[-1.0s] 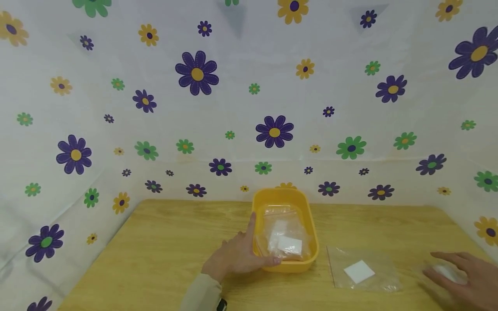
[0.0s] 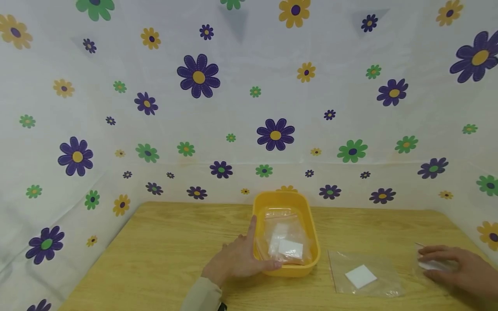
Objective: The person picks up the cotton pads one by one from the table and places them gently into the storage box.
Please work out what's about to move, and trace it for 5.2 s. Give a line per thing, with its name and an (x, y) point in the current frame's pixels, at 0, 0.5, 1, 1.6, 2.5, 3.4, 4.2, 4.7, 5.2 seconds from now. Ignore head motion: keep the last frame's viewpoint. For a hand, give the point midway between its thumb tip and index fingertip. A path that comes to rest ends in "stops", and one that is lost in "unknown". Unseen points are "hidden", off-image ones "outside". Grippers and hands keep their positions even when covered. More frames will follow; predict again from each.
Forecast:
white cotton pad in a clear plastic bag: (434, 265) (433, 266) (433, 265) (412, 247) (353, 223) (289, 219) (276, 221) (281, 223) (282, 223)
right hand: (413, 262) (419, 261) (420, 258) (404, 242) (350, 221) (297, 216) (282, 213) (285, 212) (297, 219)

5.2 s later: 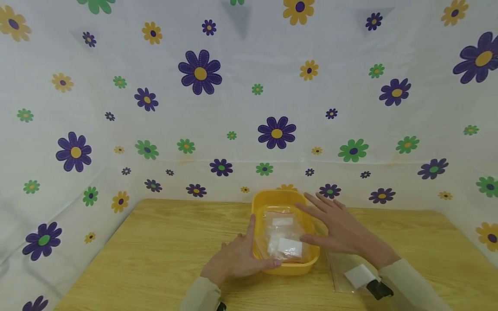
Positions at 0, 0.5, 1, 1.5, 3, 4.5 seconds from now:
white cotton pad in a clear plastic bag: (360, 276) (360, 276) (360, 276) (360, 276) (357, 272) (336, 231)
right hand: (298, 218) (319, 229) (335, 239) (344, 250) (359, 272) (339, 232)

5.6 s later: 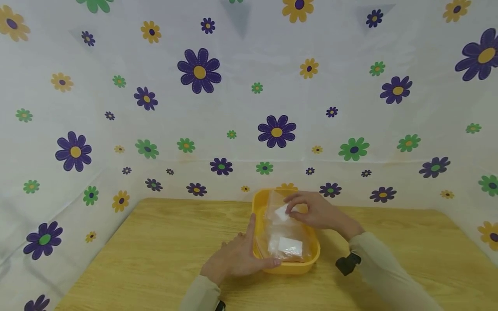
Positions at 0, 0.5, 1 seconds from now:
white cotton pad in a clear plastic bag: (282, 212) (277, 213) (273, 222)
right hand: (288, 213) (281, 212) (273, 221)

